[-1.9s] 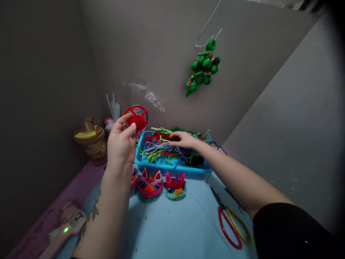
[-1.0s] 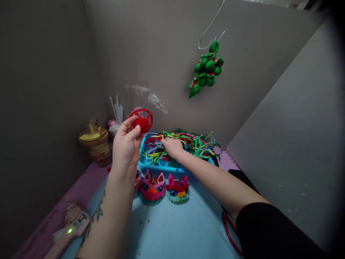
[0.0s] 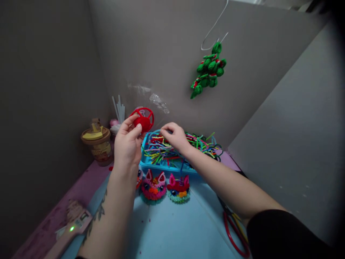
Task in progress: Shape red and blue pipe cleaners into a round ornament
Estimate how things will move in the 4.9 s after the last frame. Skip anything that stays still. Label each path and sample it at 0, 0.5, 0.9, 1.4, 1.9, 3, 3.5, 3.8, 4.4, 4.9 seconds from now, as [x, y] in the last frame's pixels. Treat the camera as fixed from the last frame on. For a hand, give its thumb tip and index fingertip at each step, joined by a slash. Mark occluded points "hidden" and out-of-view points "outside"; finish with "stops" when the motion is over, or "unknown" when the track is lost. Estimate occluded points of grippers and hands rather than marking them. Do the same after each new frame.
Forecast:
red pipe cleaner ornament: [143, 120] [175, 134] [200, 154] [207, 161] [208, 157] [205, 154] stops
light blue pipe cleaner: [155, 132] [205, 139] [213, 147] [212, 162] [217, 173] [213, 165] hidden hidden hidden [212, 190]
left hand: [143, 125]/[136, 117] [179, 141]/[176, 134] [201, 155]/[197, 154] [211, 164]/[207, 166] [208, 163]/[203, 157] [206, 162]/[207, 156] [205, 163]/[209, 161] [205, 162]/[206, 158] [205, 164]/[206, 162] [205, 163]/[207, 163]
right hand: [163, 130]/[162, 133] [229, 144]/[224, 147] [232, 150]/[230, 155] [216, 162]/[210, 158] [224, 157]/[218, 158] [217, 157]/[213, 161] [211, 161]/[209, 163] unknown

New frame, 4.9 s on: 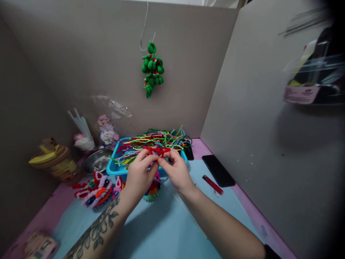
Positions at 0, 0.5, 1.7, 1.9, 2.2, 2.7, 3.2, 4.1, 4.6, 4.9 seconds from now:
light blue pipe cleaner: [164, 184] [168, 195] [144, 203] [148, 205] [162, 194] [169, 200] [169, 202] [167, 205] [160, 202] [160, 201]
left hand: [157, 161]/[160, 160] [156, 161]/[159, 160] [156, 165]/[162, 159] [156, 164]/[161, 159] [156, 162]/[160, 159] [156, 162]/[160, 160] [158, 162]/[159, 155] [155, 156]/[151, 146] [152, 155]/[148, 148] [154, 154]/[152, 149]

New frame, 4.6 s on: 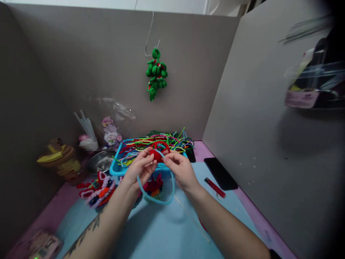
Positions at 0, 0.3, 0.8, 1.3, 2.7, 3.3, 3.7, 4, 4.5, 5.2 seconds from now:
red pipe cleaner ornament: [159, 153] [160, 153] [159, 154] [156, 153] [151, 150] [146, 147] [143, 146] [151, 152] [159, 154] [155, 152]
light blue pipe cleaner: [163, 203] [163, 201] [169, 194] [167, 190] [168, 174] [162, 160] [164, 145] [164, 144] [168, 144] [168, 155]
left hand: [155, 156]/[151, 149] [158, 155]/[155, 150] [158, 156]/[157, 162] [155, 154]/[153, 159] [150, 149]/[149, 154] unknown
right hand: [164, 159]/[163, 162] [163, 162]/[162, 164] [165, 161]/[164, 165] [167, 163]/[164, 161] [180, 154]/[179, 154] [164, 173]/[166, 175] [180, 151]/[180, 151] [178, 152]/[178, 153] [166, 158]/[168, 157] [175, 155]/[175, 146]

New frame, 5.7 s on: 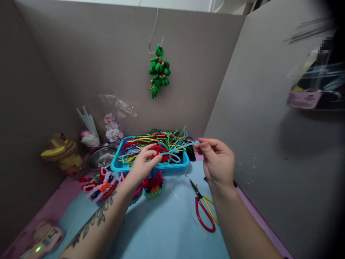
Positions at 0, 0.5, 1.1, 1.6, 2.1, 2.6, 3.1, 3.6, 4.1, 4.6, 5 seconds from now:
light blue pipe cleaner: [177, 151] [167, 149] [165, 152] [166, 139] [165, 138] [166, 142] [169, 144] [175, 158] [178, 157] [175, 154] [175, 149]
left hand: [161, 156]/[159, 163] [160, 154]/[159, 160] [157, 153]/[157, 156] [158, 152]/[162, 155] [159, 152]/[158, 160] [159, 152]/[160, 157] unknown
right hand: [201, 142]/[199, 142] [177, 152]/[174, 152] [179, 155]/[177, 157] [177, 156]/[176, 158] [174, 152]/[174, 152] [175, 155]/[173, 155] [174, 155]/[173, 150] [170, 158]/[170, 159] stops

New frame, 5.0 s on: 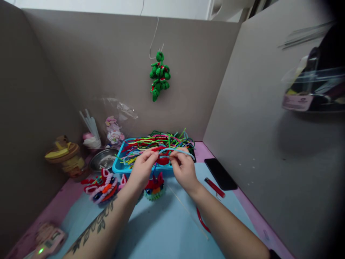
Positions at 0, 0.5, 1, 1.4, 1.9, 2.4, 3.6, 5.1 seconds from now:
red pipe cleaner ornament: [163, 156] [160, 159] [163, 163] [167, 156] [156, 150] [161, 153] [156, 152] [161, 153]
light blue pipe cleaner: [176, 150] [171, 151] [173, 162] [178, 156] [177, 148] [172, 167] [180, 179] [179, 161]
left hand: [159, 153]/[160, 158] [159, 151]/[160, 150] [156, 150]/[158, 151] [163, 157]/[162, 148] [152, 150]/[151, 147] [160, 154]/[158, 150] [152, 153]/[146, 141] [155, 153]/[152, 144]
right hand: [172, 157]/[168, 159] [163, 165]/[165, 156] [159, 169]/[161, 168] [165, 161]/[165, 159] [165, 175]/[166, 179] [175, 157]/[176, 153] [181, 161]/[173, 160] [175, 161]/[174, 162]

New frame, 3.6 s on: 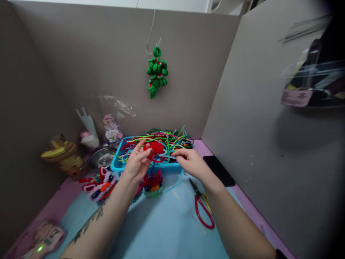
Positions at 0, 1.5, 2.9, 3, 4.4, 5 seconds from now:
red pipe cleaner ornament: [154, 150] [160, 151] [146, 149] [150, 149] [165, 154] [165, 159]
light blue pipe cleaner: [178, 176] [177, 159] [163, 179] [174, 171] [164, 195] [167, 203]
left hand: [150, 151]/[144, 139] [153, 151]/[150, 142] [145, 146]/[139, 141] [146, 147]/[142, 139] [155, 152]/[153, 141] [154, 156]/[159, 144]
right hand: [180, 159]/[172, 157] [173, 158]/[172, 160] [185, 239]/[161, 228] [195, 165]/[169, 189] [170, 157]/[169, 146] [175, 161]/[166, 148]

